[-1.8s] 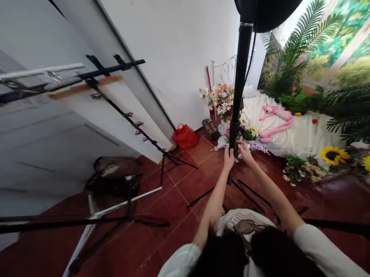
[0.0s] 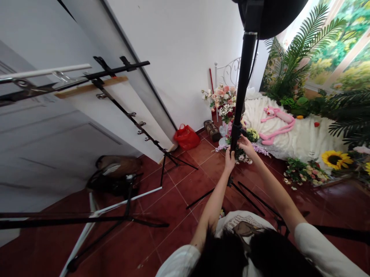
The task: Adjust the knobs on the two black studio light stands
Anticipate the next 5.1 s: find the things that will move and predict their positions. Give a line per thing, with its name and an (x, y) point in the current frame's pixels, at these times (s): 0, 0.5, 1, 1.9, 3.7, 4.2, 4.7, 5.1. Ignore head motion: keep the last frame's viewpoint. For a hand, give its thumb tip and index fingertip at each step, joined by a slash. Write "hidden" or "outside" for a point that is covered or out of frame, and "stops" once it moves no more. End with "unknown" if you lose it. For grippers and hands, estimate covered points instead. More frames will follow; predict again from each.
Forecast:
black light stand with dome lamp: (242, 88) (243, 88) (242, 92) (240, 97) stops
right hand: (236, 143)/(236, 136) (226, 129)/(227, 132) (221, 142)/(224, 134) (241, 153)/(238, 147) (239, 145)/(237, 147) (241, 143)/(235, 147) (236, 142)/(235, 149) (237, 142)/(239, 151)

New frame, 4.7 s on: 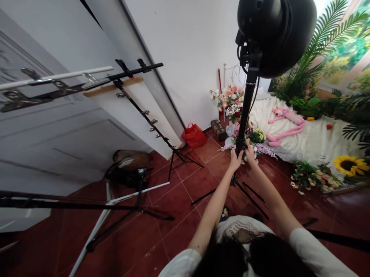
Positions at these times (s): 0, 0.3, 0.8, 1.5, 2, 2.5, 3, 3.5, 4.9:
black light stand with dome lamp: (249, 96) (248, 96) (327, 191) stops
black light stand with red-striped LED light: (344, 240) (344, 240) (344, 240) (344, 240) outside outside outside outside outside
left hand: (242, 151)/(238, 149) (242, 151)/(239, 149) (245, 165)/(240, 164) (362, 212)/(358, 208) outside unknown
right hand: (242, 141)/(241, 148) (243, 141)/(245, 151) (291, 180)/(287, 186) outside outside outside outside outside outside

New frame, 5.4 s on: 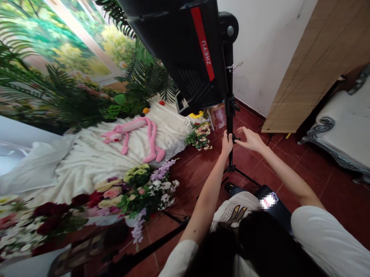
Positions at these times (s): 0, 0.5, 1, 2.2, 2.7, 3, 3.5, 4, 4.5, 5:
black light stand with red-striped LED light: (220, 83) (219, 83) (219, 84) (218, 84) (219, 85) (217, 178) stops
left hand: (231, 133)/(231, 131) (231, 133)/(231, 131) (231, 133)/(231, 131) (230, 133)/(231, 131) (229, 143)/(229, 138) (210, 168)/(213, 166) (128, 261)/(125, 261) (101, 275)/(100, 268) (103, 272)/(107, 261) (102, 273)/(105, 262)
right hand: (235, 141)/(236, 132) (238, 137)/(239, 136) (237, 136)/(240, 144) (236, 134)/(239, 146) (233, 142)/(232, 150) (208, 168)/(210, 172) (159, 214)/(163, 211) (100, 251)/(100, 246) (96, 259)/(110, 253) (100, 257)/(125, 244)

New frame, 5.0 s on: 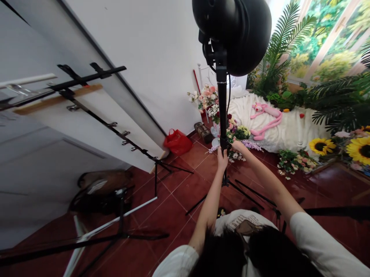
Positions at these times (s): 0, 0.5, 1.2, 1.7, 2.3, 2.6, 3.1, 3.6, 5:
black light stand with dome lamp: (223, 97) (222, 97) (222, 97) (222, 96) (222, 96) (222, 96) (222, 95) (222, 89) (222, 90)
right hand: (226, 143)/(230, 150) (228, 144)/(229, 151) (229, 143)/(234, 151) (225, 142)/(229, 147) (231, 147)/(228, 146) (233, 149)/(231, 149) (222, 149)/(227, 135) (218, 137)/(220, 134) (233, 153)/(227, 148)

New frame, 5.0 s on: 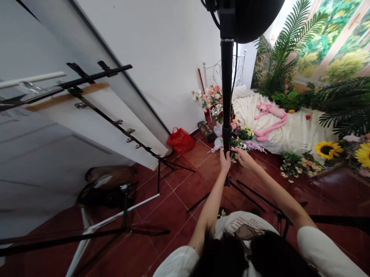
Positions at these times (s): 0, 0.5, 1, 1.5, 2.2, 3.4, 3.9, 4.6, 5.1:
black light stand with dome lamp: (227, 91) (226, 91) (227, 90) (228, 91) (229, 91) (230, 90) (230, 90) (228, 92) (242, 156)
left hand: (228, 151)/(228, 148) (228, 151)/(227, 148) (227, 151)/(227, 148) (228, 151)/(227, 148) (228, 151)/(228, 148) (228, 151)/(228, 148) (228, 151)/(228, 148) (230, 153)/(226, 148) (241, 173)/(240, 173)
right hand: (235, 155)/(229, 150) (233, 148)/(229, 144) (232, 145)/(231, 144) (230, 145)/(231, 145) (234, 146)/(234, 148) (231, 146)/(233, 146) (234, 147)/(233, 147) (235, 153)/(235, 151) (265, 169)/(262, 168)

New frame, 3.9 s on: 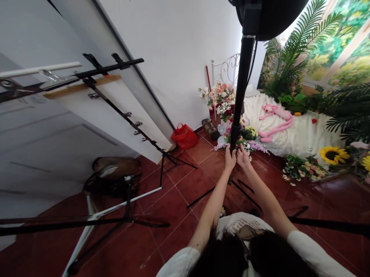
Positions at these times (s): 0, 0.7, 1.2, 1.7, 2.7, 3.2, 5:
black light stand with dome lamp: (242, 88) (240, 90) (275, 158) stops
black light stand with red-striped LED light: (344, 227) (344, 227) (344, 227) (344, 227) outside outside outside
left hand: (234, 149)/(234, 146) (235, 151)/(232, 147) (245, 172)/(244, 172) (303, 183)/(302, 185) outside outside outside
right hand: (240, 145)/(239, 146) (241, 152)/(241, 149) (270, 170)/(267, 168) (339, 211)/(339, 209) outside outside outside

